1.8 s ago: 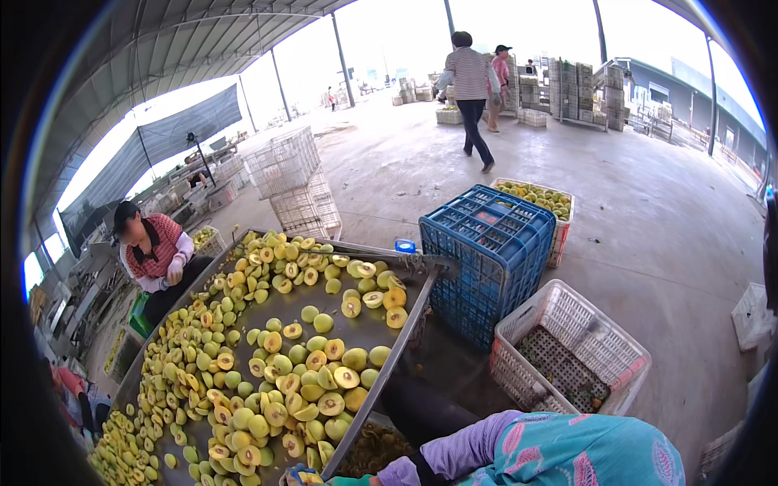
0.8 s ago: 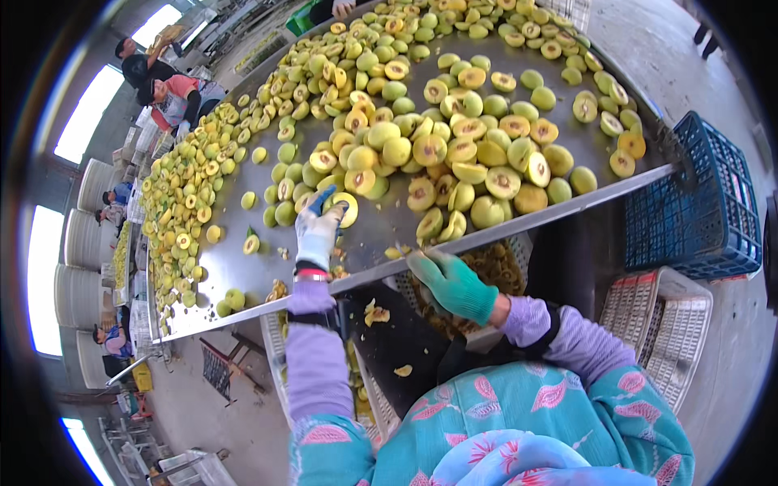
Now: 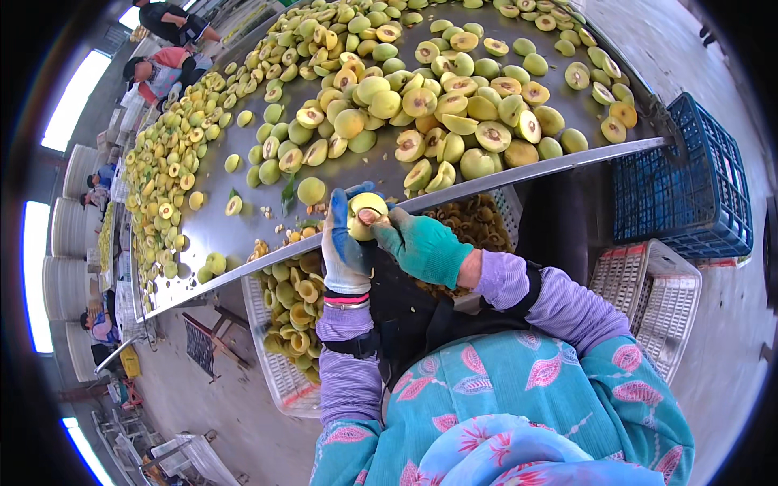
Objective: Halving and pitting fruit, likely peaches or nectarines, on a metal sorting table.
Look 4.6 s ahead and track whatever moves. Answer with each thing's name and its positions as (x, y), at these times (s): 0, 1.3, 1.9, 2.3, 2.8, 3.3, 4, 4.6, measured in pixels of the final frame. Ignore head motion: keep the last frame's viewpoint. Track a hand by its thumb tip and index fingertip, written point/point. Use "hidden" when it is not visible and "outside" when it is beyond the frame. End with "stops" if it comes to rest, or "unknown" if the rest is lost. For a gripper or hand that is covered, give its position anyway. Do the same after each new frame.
wooden-handled pitting knife: (379, 224) (403, 238) (420, 272) (435, 268) (378, 206) (375, 214) stops
yellow peach half: (367, 214) (400, 228) (409, 229) (328, 297) hidden hidden hidden hidden
yellow-green peach half: (311, 191) (311, 191) (311, 191) (311, 191) (318, 196) (360, 207) (376, 201) (379, 203)
left hand: (330, 193)/(363, 186) (385, 207)/(392, 201) (397, 196)/(413, 207) (319, 268)/(316, 268) (297, 175)/(323, 166) (329, 183)/(363, 177) (354, 176)/(378, 181) (363, 172)/(380, 187)
right hand: (376, 229)/(393, 224) (399, 239)/(406, 248) (406, 232)/(401, 265) (421, 241)/(422, 263) (375, 210)/(391, 211) (372, 220)/(389, 216) (381, 215)/(390, 216) (375, 206)/(370, 238)

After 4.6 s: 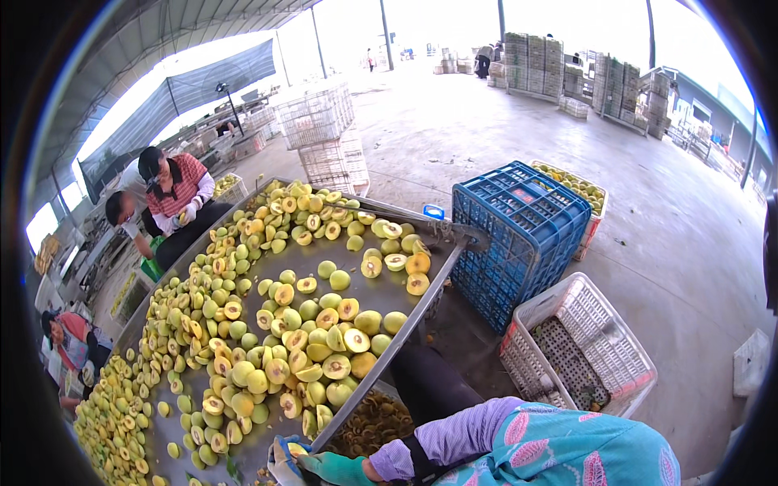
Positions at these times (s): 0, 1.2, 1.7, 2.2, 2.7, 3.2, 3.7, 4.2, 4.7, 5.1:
wooden-handled pitting knife: (304, 458) (360, 463) (315, 420) (305, 453) (317, 475) outside (329, 438) (312, 447) (314, 458) (307, 453)
yellow peach half: (291, 402) (291, 402) (290, 417) (289, 453) (302, 458) (297, 482) hidden hidden hidden hidden
yellow-green peach half: (309, 423) (309, 423) (309, 423) (309, 423) (309, 423) (309, 423) (301, 428) (294, 450) (300, 455) (292, 449)
left hand: (271, 436)/(290, 440) outside (296, 409)/(288, 406) (262, 443)/(279, 434) (289, 449)/(298, 444) (273, 472)/(289, 468) (315, 420)/(300, 411) (286, 440)/(292, 434) (281, 446)/(289, 442) (276, 444)/(277, 436)
right hand: (295, 455)/(309, 476) (347, 457)/(354, 471) (313, 422)/(319, 421) (303, 457)/(316, 452) (305, 461)/(327, 482) (303, 485)/outside (329, 433)/(335, 452) (310, 454)/(321, 445) (313, 459)/(322, 467) (309, 456)/(314, 460)

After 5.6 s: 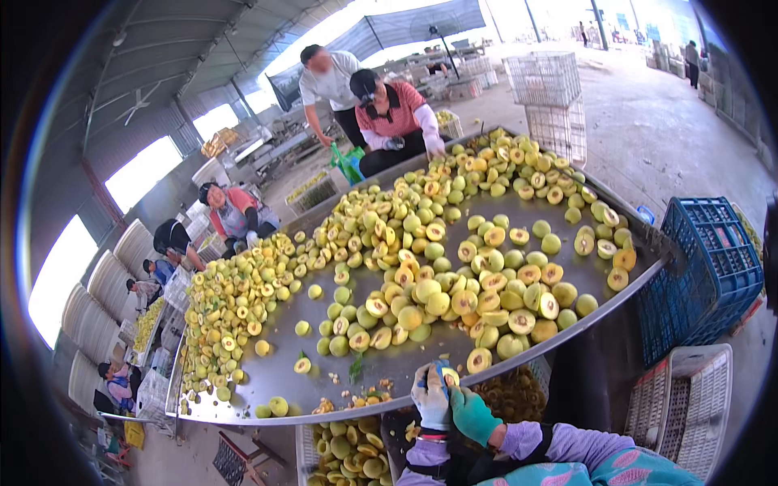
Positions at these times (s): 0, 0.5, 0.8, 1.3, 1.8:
wooden-handled pitting knife: (441, 402) (439, 420) (477, 424) (449, 365) (438, 384)
yellow-green peach half: (450, 379) (423, 399) hidden hidden hidden
yellow peach half: hidden hidden hidden (420, 351) (436, 373)
left hand: (432, 365)/(438, 364) (403, 385)/(416, 385) (379, 372)/(366, 370) (405, 332)/(422, 328) (421, 358)/(430, 356)
right hand: (451, 385)/(449, 392) (427, 400)/(435, 423) (466, 402)/(469, 423) (448, 365)/(457, 367) (433, 389)/(440, 388)

